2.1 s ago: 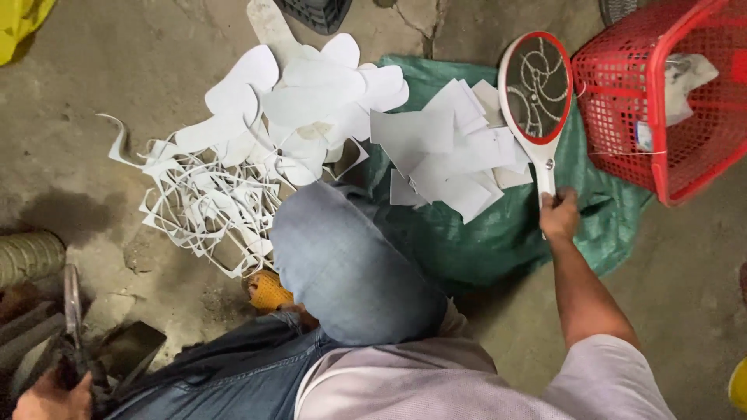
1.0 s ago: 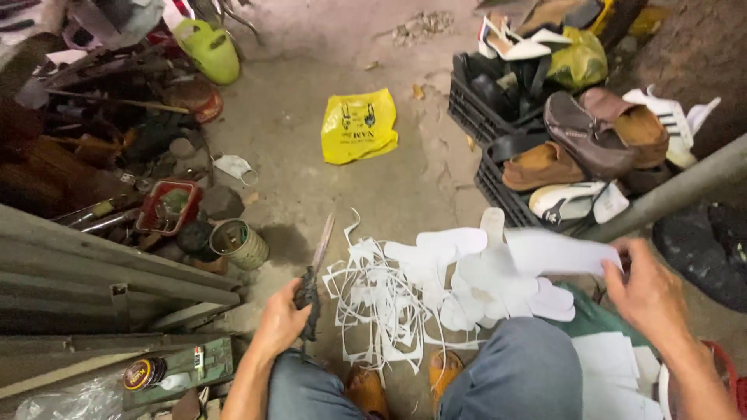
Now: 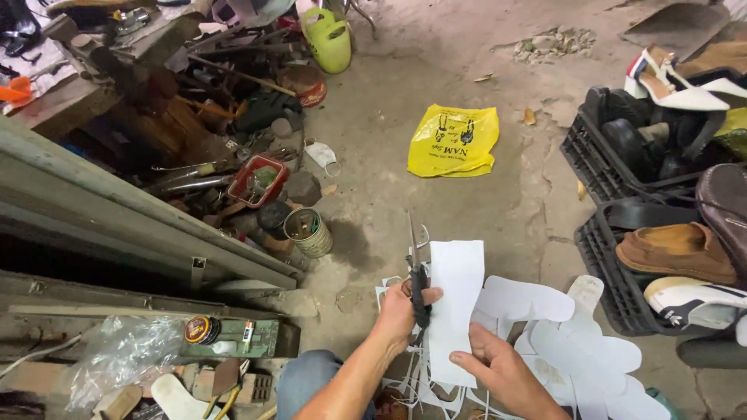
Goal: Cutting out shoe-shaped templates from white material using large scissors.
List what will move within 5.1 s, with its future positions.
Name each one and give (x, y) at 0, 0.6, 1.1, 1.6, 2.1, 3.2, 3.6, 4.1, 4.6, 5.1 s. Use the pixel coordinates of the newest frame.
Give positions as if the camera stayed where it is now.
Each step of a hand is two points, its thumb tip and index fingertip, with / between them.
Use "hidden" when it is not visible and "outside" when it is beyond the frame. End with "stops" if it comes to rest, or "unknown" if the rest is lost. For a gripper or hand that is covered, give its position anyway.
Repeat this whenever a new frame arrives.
large scissors with black wrapped handles: (416, 266) (409, 269) (419, 279) (449, 304) (456, 316) (467, 330) (465, 329) (464, 326) (463, 333) (469, 341)
white sheet with traced insole outline: (455, 309) (448, 316) (551, 292) (592, 298) (614, 300) (609, 291) (597, 282) (598, 285) (604, 279) (601, 274)
left hand: (439, 293)/(429, 291) (431, 286)/(423, 289) (439, 296)/(433, 298) (448, 333)/(451, 331) (443, 347)/(443, 315) (451, 366)/(453, 335) (453, 362)/(448, 327) (452, 359)/(449, 329) (444, 364)/(448, 332) (447, 372)/(450, 340)
right hand: (454, 352)/(448, 322) (452, 376)/(437, 346) (487, 322)/(518, 278) (512, 311)/(570, 271) (527, 305)/(593, 274) (525, 309)/(590, 275) (518, 312)/(580, 275) (516, 311)/(579, 277) (522, 314)/(580, 274) (534, 310)/(585, 272)

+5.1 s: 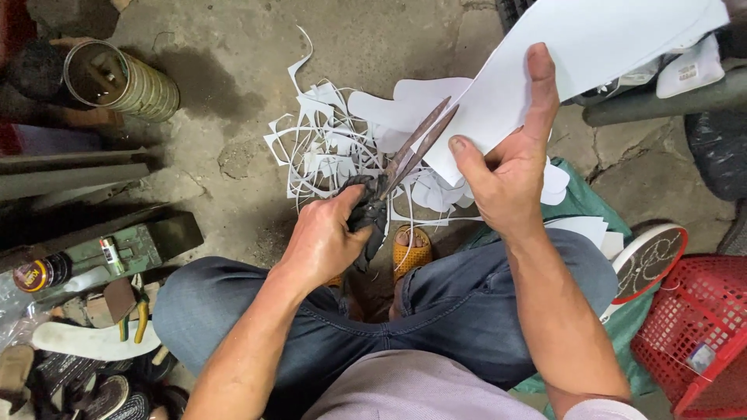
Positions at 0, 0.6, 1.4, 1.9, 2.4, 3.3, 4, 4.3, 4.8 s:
white sheet with traced insole outline: (560, 56) (539, 61) (531, 71) (522, 75) (514, 72) (511, 80) (501, 87) (495, 91) (486, 95)
left hand: (367, 230)/(363, 192) (370, 231)/(368, 195) (369, 231)/(371, 196) (372, 230)/(371, 192) (370, 225)/(369, 206) (370, 229)/(364, 190) stops
right hand: (461, 134)/(538, 58) (449, 147)/(516, 63) (439, 154)/(502, 73) (428, 157)/(492, 83) (442, 141)/(524, 77) (515, 117)/(488, 138) (507, 120)/(472, 135) (496, 126)/(467, 145) (487, 130)/(463, 153)

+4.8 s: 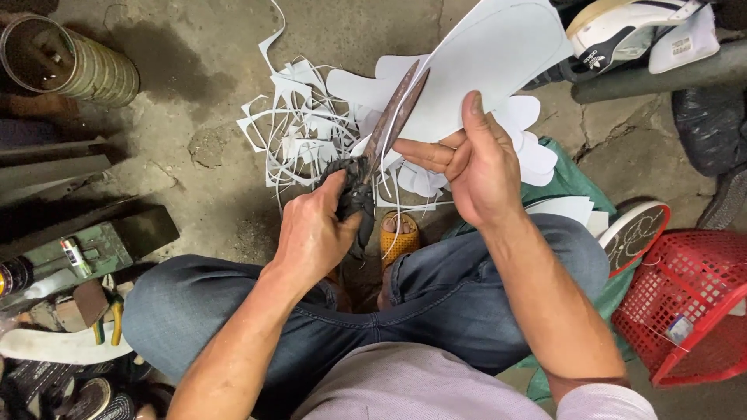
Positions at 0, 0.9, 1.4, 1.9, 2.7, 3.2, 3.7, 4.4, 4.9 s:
white sheet with traced insole outline: (476, 70) (453, 82) (440, 88) (445, 98) (437, 102) (439, 103) (430, 112) (430, 114) (419, 123)
right hand: (478, 109)/(452, 136) (450, 120)/(422, 131) (439, 125)/(411, 135) (470, 107)/(447, 142) (460, 110)/(437, 137) (460, 106)/(434, 128) (439, 120)/(414, 137) (441, 122)/(417, 136) (431, 135)/(412, 148)

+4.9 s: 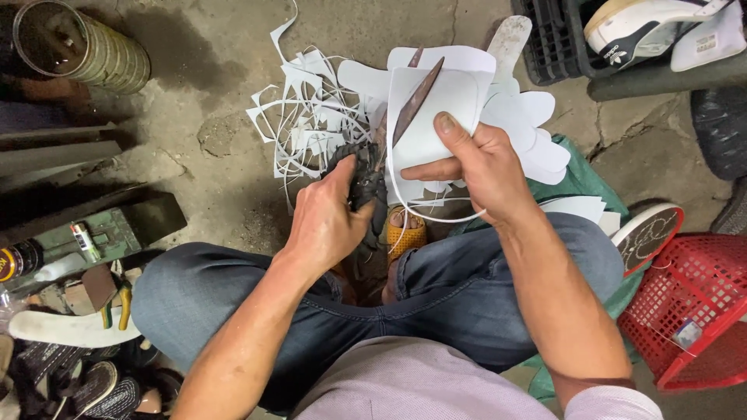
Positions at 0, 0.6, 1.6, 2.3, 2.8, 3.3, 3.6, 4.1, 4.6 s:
large scissors with black wrapped handles: (379, 155) (380, 150) (382, 155) (387, 157) (386, 157) (384, 166) (382, 170) (368, 151) (380, 162)
white sheet with traced insole outline: (432, 117) (430, 121) (438, 126) (453, 126) (454, 129) (451, 138) (452, 140) (437, 112) (476, 16)
left hand: (363, 205)/(357, 165) (366, 202)/(362, 162) (369, 207)/(361, 165) (364, 211)/(363, 172) (369, 215)/(362, 169) (363, 212)/(361, 168) (359, 214)/(362, 174) (355, 204)/(346, 174) (401, 201)/(402, 185)
right hand: (444, 129)/(423, 142) (434, 127)/(415, 139) (443, 127)/(440, 132) (455, 128)/(463, 125) (454, 135)/(462, 133) (456, 148)/(461, 140) (457, 147)/(466, 141) (470, 102)/(477, 96) (485, 104)/(456, 57)

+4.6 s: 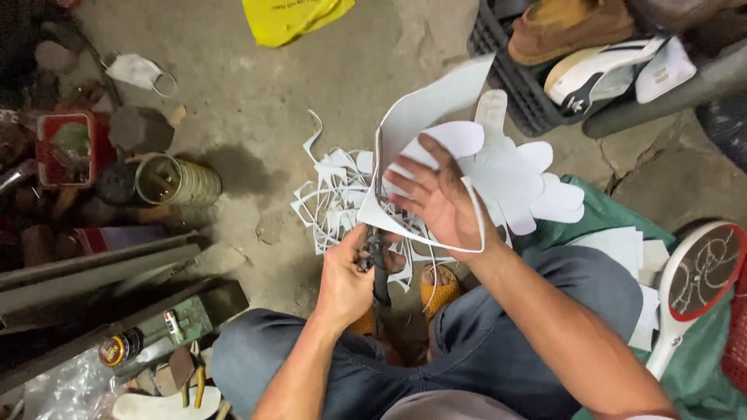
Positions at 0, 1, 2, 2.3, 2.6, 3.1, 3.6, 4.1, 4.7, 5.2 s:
large scissors with black wrapped handles: (375, 228) (390, 209) (388, 212) (391, 212) (393, 211) (387, 209) (391, 212) stops
white sheet with traced insole outline: (423, 114) (515, 164) (506, 168) (515, 163) (527, 157) (512, 165) (529, 148) (535, 140) (525, 141) (532, 117)
left hand: (397, 256)/(395, 242) (397, 254)/(383, 220) (388, 252)/(381, 217) (387, 252)/(382, 219) (389, 255)/(384, 223) (393, 253)/(375, 214) (396, 258)/(382, 220) (400, 261)/(386, 223) (398, 257)/(388, 221) (387, 266)/(386, 233)
right hand: (442, 171)/(421, 141) (435, 181)/(431, 180) (427, 189)/(427, 189) (429, 184)/(429, 181) (440, 182)/(439, 174) (427, 190)/(426, 181) (444, 186)/(445, 169) (442, 185)/(442, 169) (437, 191)/(438, 174) (451, 191)/(451, 174)

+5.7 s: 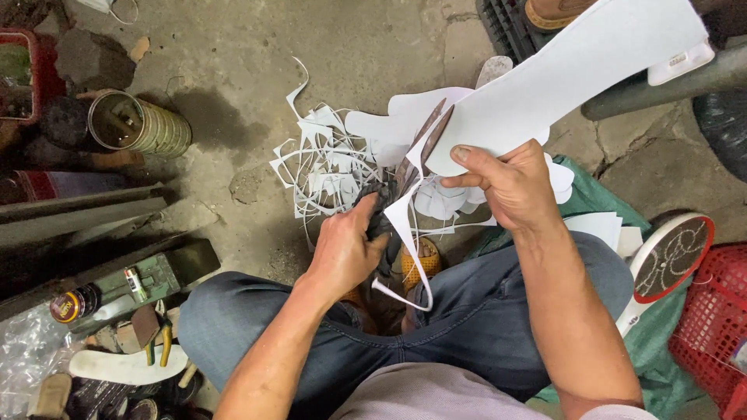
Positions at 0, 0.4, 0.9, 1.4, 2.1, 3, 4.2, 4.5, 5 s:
white sheet with traced insole outline: (554, 79) (532, 90) (480, 72) (493, 87) (490, 97) (464, 96) (470, 111) (473, 109) (465, 110)
right hand: (460, 161)/(461, 139) (446, 173)/(447, 152) (464, 140)/(469, 112) (481, 136)/(478, 122) (490, 135)/(482, 129) (465, 139)/(454, 145) (475, 133)/(462, 156) (475, 134)/(467, 163) (467, 138)/(462, 168)

